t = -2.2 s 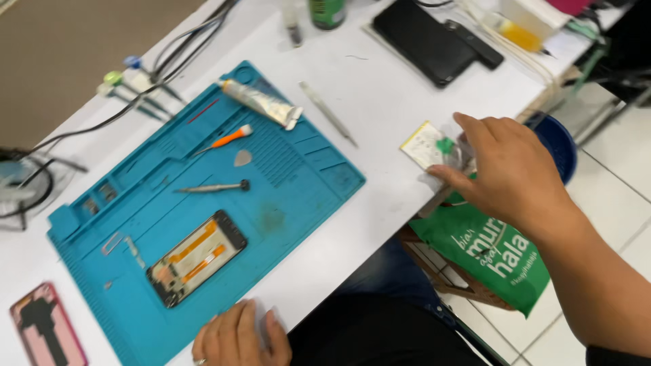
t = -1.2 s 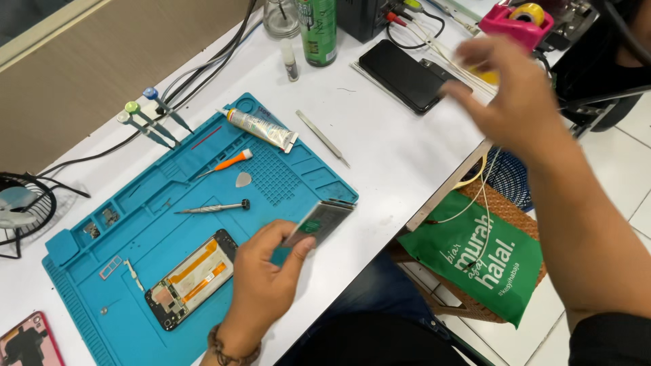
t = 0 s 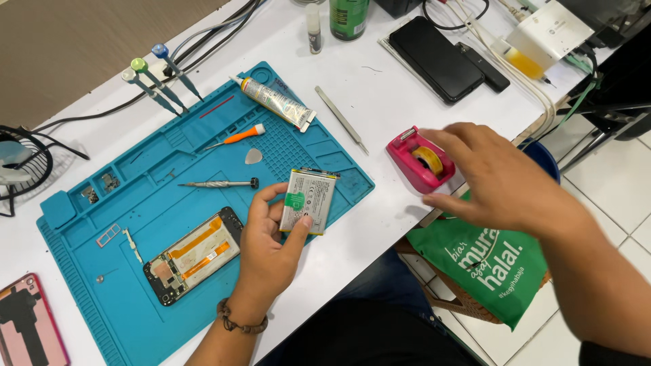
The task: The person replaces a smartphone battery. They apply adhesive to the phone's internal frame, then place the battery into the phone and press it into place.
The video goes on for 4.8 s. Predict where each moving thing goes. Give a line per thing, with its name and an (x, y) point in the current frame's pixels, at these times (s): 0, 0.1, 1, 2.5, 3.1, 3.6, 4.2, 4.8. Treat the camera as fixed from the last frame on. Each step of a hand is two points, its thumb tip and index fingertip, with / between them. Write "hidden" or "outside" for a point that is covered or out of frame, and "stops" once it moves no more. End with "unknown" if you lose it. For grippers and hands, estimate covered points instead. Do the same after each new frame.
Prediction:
silver phone battery with green tab: (308, 201) (307, 201) (310, 202) (315, 203) (316, 204) (415, 169) (433, 179) (431, 171)
pink tape dispenser: (420, 161) (418, 161) (407, 153) (400, 155) (401, 149) (417, 138) (416, 124) (410, 127)
left hand: (309, 219)/(293, 188) (308, 218)/(292, 189) (310, 217)/(295, 188) (314, 219)/(300, 189) (315, 219)/(303, 189) (398, 183)/(404, 173) (415, 185)/(425, 180) (417, 178)/(421, 171)
right hand: (423, 201)/(423, 133) (484, 182)/(405, 151) (431, 154)/(428, 158) (431, 149)/(424, 159) (439, 149)/(431, 162) (446, 146)/(442, 160) (448, 133)/(440, 144) (450, 143)/(443, 151)

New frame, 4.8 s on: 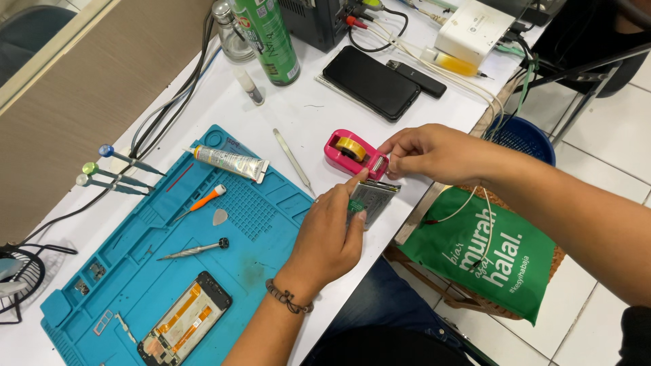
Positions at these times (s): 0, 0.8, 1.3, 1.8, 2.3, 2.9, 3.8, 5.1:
silver phone battery with green tab: (372, 200) (390, 206) (374, 210) (195, 301) (189, 317) stops
left hand: (359, 211)/(363, 201) (364, 212)/(378, 203) (353, 219)/(362, 212) (180, 300)/(185, 291) (179, 317)/(190, 308) (171, 317)/(181, 295) (170, 319)/(181, 298) (167, 321)/(181, 297)
right hand: (391, 164)/(390, 172) (389, 171)/(394, 176) (401, 179)/(403, 176) (218, 247)/(225, 250) (191, 283)/(197, 285) (196, 288)/(210, 288) (199, 290)/(212, 288) (204, 297)/(213, 289)

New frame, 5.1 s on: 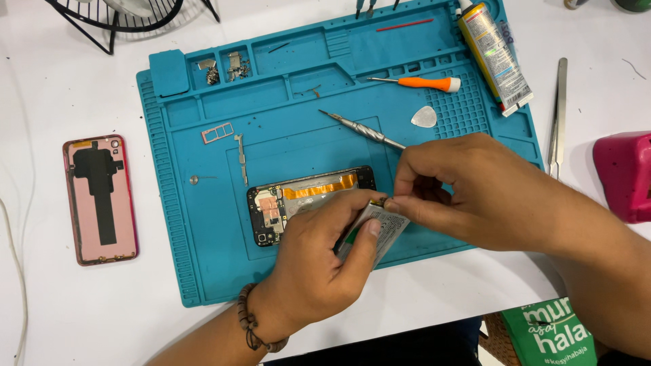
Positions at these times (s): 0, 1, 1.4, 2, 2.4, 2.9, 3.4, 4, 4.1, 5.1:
silver phone battery with green tab: (379, 231) (370, 218) (371, 224) (378, 230) (385, 229) (388, 230) (390, 229) (364, 235) (361, 233) (386, 234)
left hand: (374, 223)/(387, 200) (354, 216)/(357, 191) (359, 216)/(361, 218) (365, 224)/(360, 195) (364, 225)/(368, 220) (372, 221)/(381, 203) (376, 223)/(384, 203) (379, 224)/(382, 217) stops
right hand: (393, 211)/(409, 210) (389, 195)/(390, 197) (386, 208)/(394, 216) (399, 212)/(410, 218) (406, 211)/(407, 203) (414, 214)/(410, 215) (411, 221)/(406, 215) (408, 231)/(408, 231) (403, 232)/(397, 228) (402, 226)/(408, 226)

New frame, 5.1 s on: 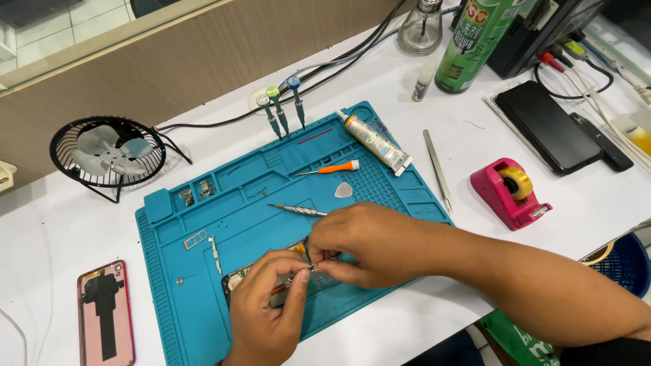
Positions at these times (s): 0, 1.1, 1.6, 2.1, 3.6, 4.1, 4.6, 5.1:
left hand: (304, 269)/(310, 271) (300, 266)/(306, 274) (301, 272)/(304, 275) (303, 274)/(305, 277) (303, 273)/(307, 273) (303, 277)/(307, 277) (302, 279)/(304, 286) (308, 279)/(309, 285)
right hand: (320, 270)/(324, 269) (316, 267)/(320, 265) (312, 270)/(315, 272) (314, 275)/(315, 272) (325, 271)/(320, 272) (327, 273)/(331, 271) (328, 276)/(319, 272) (333, 278)/(336, 276)

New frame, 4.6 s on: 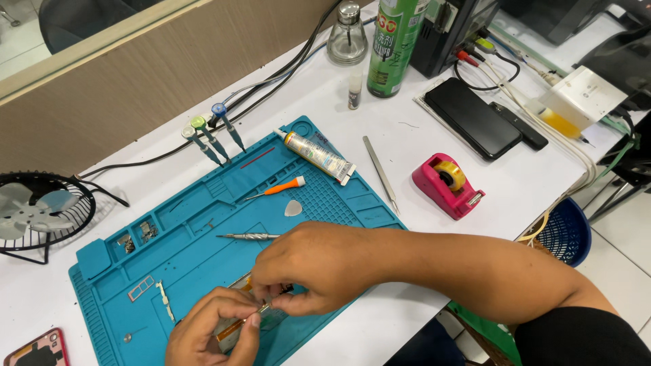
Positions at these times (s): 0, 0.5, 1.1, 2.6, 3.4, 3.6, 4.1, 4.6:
silver phone battery with green tab: (267, 316) (270, 318) (268, 317) (270, 321) (272, 319) (272, 318) (248, 331) (243, 335)
left hand: (256, 310)/(258, 318) (262, 309)/(264, 315) (263, 307)/(263, 316) (264, 309)/(267, 317) (267, 310)/(269, 309) (265, 312)/(271, 309) (268, 309)/(271, 312) (267, 317)/(269, 320)
right hand: (278, 304)/(268, 302) (282, 305)/(285, 303) (285, 305)/(278, 306) (286, 308)/(289, 306) (286, 304)/(288, 306) (283, 303)/(265, 307) (276, 311)/(274, 311) (275, 311)/(278, 315)

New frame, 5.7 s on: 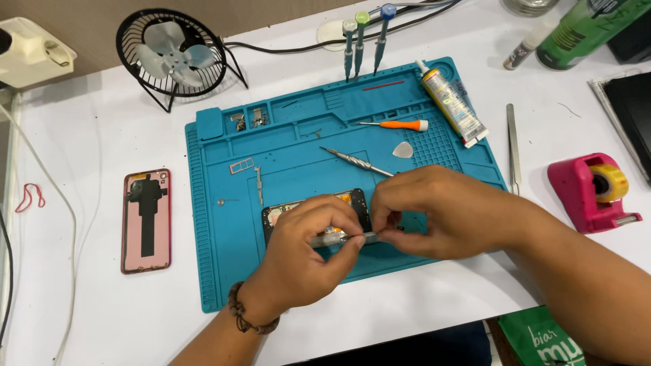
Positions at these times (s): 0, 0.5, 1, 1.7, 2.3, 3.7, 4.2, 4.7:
silver phone battery with green tab: (344, 238) (350, 238) (349, 237) (362, 239) (364, 232) (360, 238) stops
left hand: (363, 237)/(359, 239) (352, 234)/(350, 238) (357, 231)/(356, 237) (354, 229)/(349, 237) (346, 228)/(346, 230) (361, 230)/(365, 228) (371, 231)/(371, 235) (370, 232)/(372, 236)
right hand: (381, 239)/(382, 239) (377, 235)/(380, 236) (386, 230)/(385, 232) (395, 233)/(401, 235) (396, 240)/(385, 230) (399, 234)/(396, 232) (392, 241)/(380, 230) (392, 233)/(389, 233)

